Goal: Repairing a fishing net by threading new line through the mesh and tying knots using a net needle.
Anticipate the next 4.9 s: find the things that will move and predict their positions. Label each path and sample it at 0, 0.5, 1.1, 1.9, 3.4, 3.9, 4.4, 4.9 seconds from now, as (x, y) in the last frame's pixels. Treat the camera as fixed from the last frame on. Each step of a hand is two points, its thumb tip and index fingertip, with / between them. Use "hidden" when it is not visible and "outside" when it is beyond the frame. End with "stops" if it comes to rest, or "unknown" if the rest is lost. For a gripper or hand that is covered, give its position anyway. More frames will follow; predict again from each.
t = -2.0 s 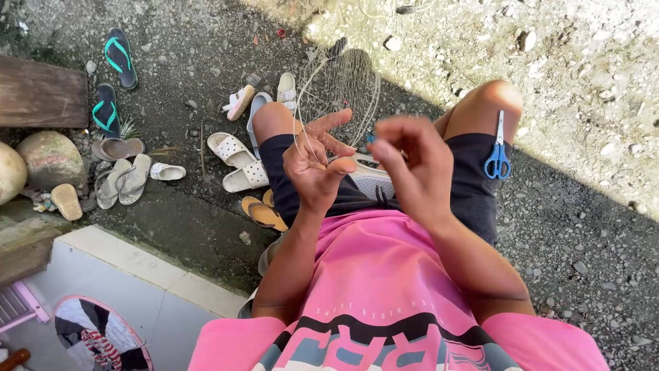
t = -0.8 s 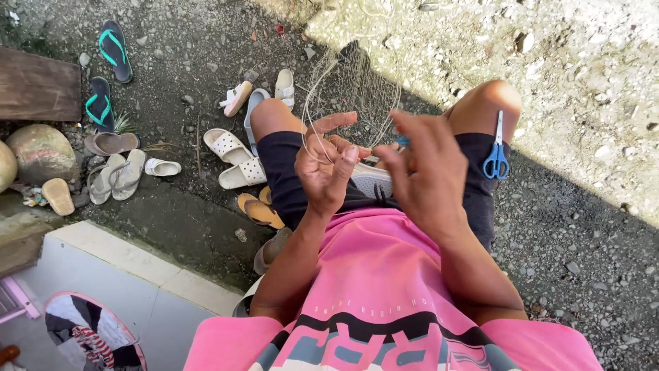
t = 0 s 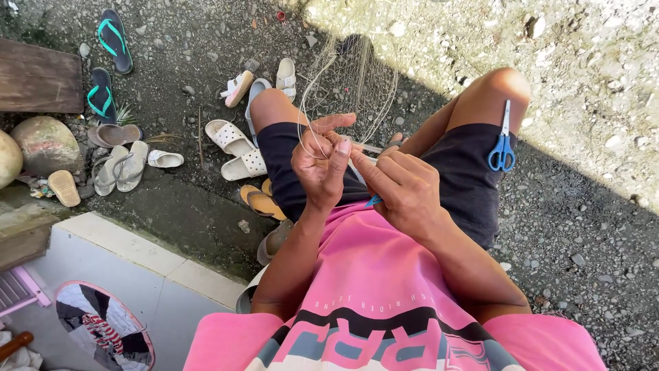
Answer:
fishing net with white line loop: (348, 91) (360, 74) (353, 68) (353, 80) (333, 69) (338, 65) (338, 79) (360, 83)
blue net needle: (374, 201) (412, 177) (418, 176) (417, 173) (354, 89) (362, 99) (371, 124) (380, 145)
left hand: (344, 141)/(332, 160) (346, 91)/(359, 93) (354, 106)/(325, 115) (353, 125)/(317, 131) (329, 109)/(313, 134) (346, 100)/(326, 124) (341, 114)/(329, 139) (360, 117)/(329, 141)
right hand: (371, 174)/(356, 158) (383, 155)/(375, 141) (381, 161)/(376, 139) (384, 179)/(377, 157) (346, 171)/(331, 138) (359, 100)/(347, 81) (397, 214)/(401, 217) (368, 140)/(359, 134)

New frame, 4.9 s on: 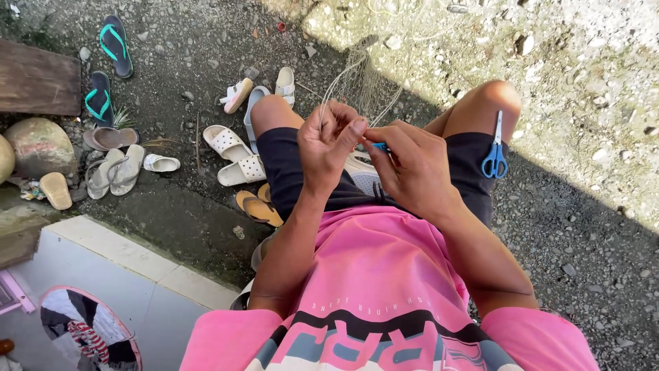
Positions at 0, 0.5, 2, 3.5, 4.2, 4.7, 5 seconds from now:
fishing net with white line loop: (362, 88) (351, 90) (344, 96) (345, 87) (342, 88) (346, 84) (350, 87)
blue net needle: (380, 146) (491, 122) (435, 153) (392, 104) (393, 99) (444, 103) (356, 261)
left hand: (361, 120)/(331, 142) (331, 118)/(313, 133) (319, 128)/(322, 138) (361, 137)/(324, 137) (351, 129)/(320, 136) (340, 129)/(315, 135) (332, 130)/(315, 140)
right hand: (369, 142)/(360, 135) (546, 152)/(487, 88) (369, 167)/(353, 170) (374, 117)/(383, 86) (369, 78)/(384, 78) (419, 83)/(408, 77) (348, 261)/(343, 235)

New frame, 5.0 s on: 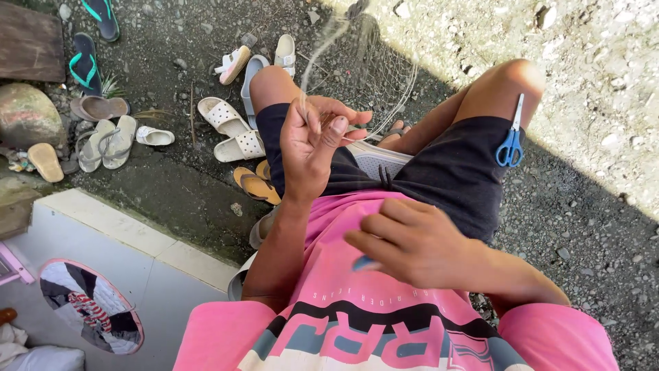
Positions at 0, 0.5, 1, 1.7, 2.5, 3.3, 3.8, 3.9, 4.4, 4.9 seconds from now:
fishing net with white line loop: (364, 70) (363, 74) (351, 76) (356, 70) (352, 76) (356, 73) (360, 71) (358, 65) (368, 71) (379, 70)
blue net needle: (364, 263) (356, 239) (383, 119) (451, 210) (442, 88) (406, 82) (373, 113) (379, 104) (391, 112) (401, 119)
left hand: (343, 119)/(322, 129) (362, 127)/(328, 137) (350, 134)/(324, 139) (352, 120)/(330, 127) (349, 118)/(324, 121) (323, 118)/(329, 126) (370, 142)/(340, 141) (366, 140)/(338, 139) (353, 161)/(333, 133) (345, 126)/(349, 134)
right hand: (356, 263)/(351, 233) (335, 238)/(326, 224) (376, 118)/(386, 111) (440, 193)/(426, 197) (389, 78)/(402, 77) (397, 84)/(415, 71) (381, 113)/(367, 104) (367, 124)/(350, 102) (394, 154)/(387, 150) (391, 116)/(396, 108)

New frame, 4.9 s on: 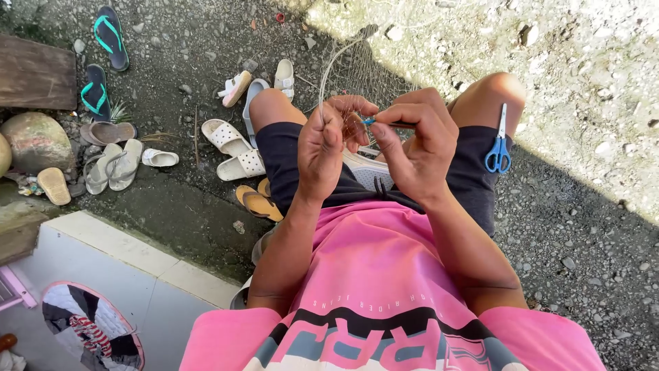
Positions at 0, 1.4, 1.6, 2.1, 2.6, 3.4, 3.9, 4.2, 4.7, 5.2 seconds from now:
blue net needle: (385, 124) (389, 193) (436, 194) (367, 101) (362, 113) (404, 220) (414, 145) (385, 124) (382, 124) (371, 140)
left hand: (333, 131)/(339, 140) (356, 146)/(336, 151) (365, 135)/(325, 140) (335, 112)/(344, 137) (337, 112)/(360, 118) (338, 106)/(344, 131) (333, 125)/(326, 140) (337, 156)/(321, 149) (354, 154)/(330, 146) (335, 132)/(321, 137)
right hand: (376, 121)/(380, 114) (369, 161)/(359, 155) (421, 181)/(413, 153) (365, 88)/(378, 92) (367, 103)/(374, 104) (375, 228)/(377, 209) (416, 144)/(396, 126) (376, 122)/(376, 114) (369, 143)/(350, 136) (349, 171)/(331, 176)

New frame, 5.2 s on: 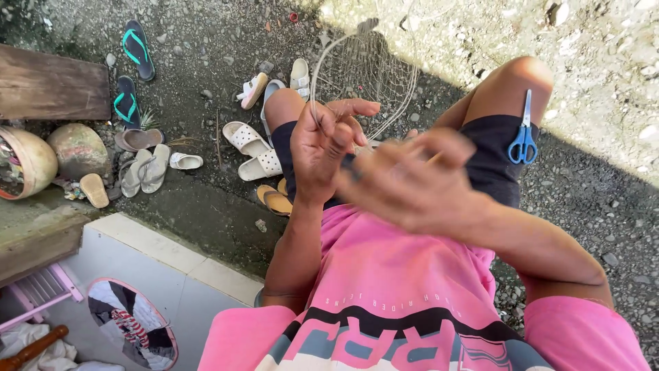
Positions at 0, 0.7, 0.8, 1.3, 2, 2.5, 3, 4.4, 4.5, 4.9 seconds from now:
fishing net with white line loop: (364, 78) (360, 74) (365, 69) (370, 76) (374, 81) (381, 83) (379, 79) (402, 71) (387, 74) (382, 76)
blue net needle: (379, 137) (363, 161) (371, 143) (406, 114) (396, 124) (425, 122) hidden (322, 272) (344, 243) (415, 151)
left hand: (343, 131)/(331, 136) (349, 123)/(338, 133) (352, 125)/(335, 135) (383, 132)/(347, 142) (389, 128)/(352, 144) (388, 125)/(354, 141) (381, 133)/(347, 145) (401, 151)/(371, 130) (395, 155)/(364, 130) (399, 155)/(361, 133)
right hand: (358, 169)/(341, 174) (368, 164)/(350, 148) (368, 161)/(349, 164) (431, 98)/(409, 105) (400, 100)/(389, 108) (425, 115)/(410, 96) (408, 197)/(402, 153) (319, 273)/(313, 283) (385, 216)/(384, 214) (423, 152)/(428, 130)

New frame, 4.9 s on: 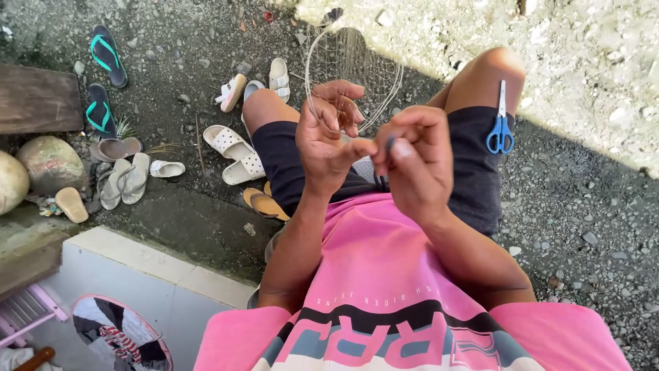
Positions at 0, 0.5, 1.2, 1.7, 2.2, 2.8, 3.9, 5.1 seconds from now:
fishing net with white line loop: (354, 70) (362, 74) (354, 76) (361, 75) (377, 64) (348, 76) (350, 78) (360, 75)
blue net needle: (391, 144) (480, 122) (416, 149) (546, 125) (532, 78) (525, 83) (417, 237) (400, 122)
blue-handled scissors: (500, 125) (500, 125) (500, 125) (500, 125) (500, 125) (494, 103) (390, 237) (361, 99)
left hand: (376, 149)/(338, 129) (379, 135)/(346, 138) (369, 121)/(342, 147) (372, 119)/(342, 142) (392, 108)/(366, 126) (345, 128)/(322, 130) (353, 138)/(329, 133) (352, 204)/(352, 136)
right hand: (399, 145)/(403, 123) (485, 128)/(457, 133) (408, 155)/(407, 140) (509, 121)/(489, 117) (523, 74)/(523, 73) (503, 80)/(497, 70) (397, 241)/(386, 247) (383, 118)/(381, 109)

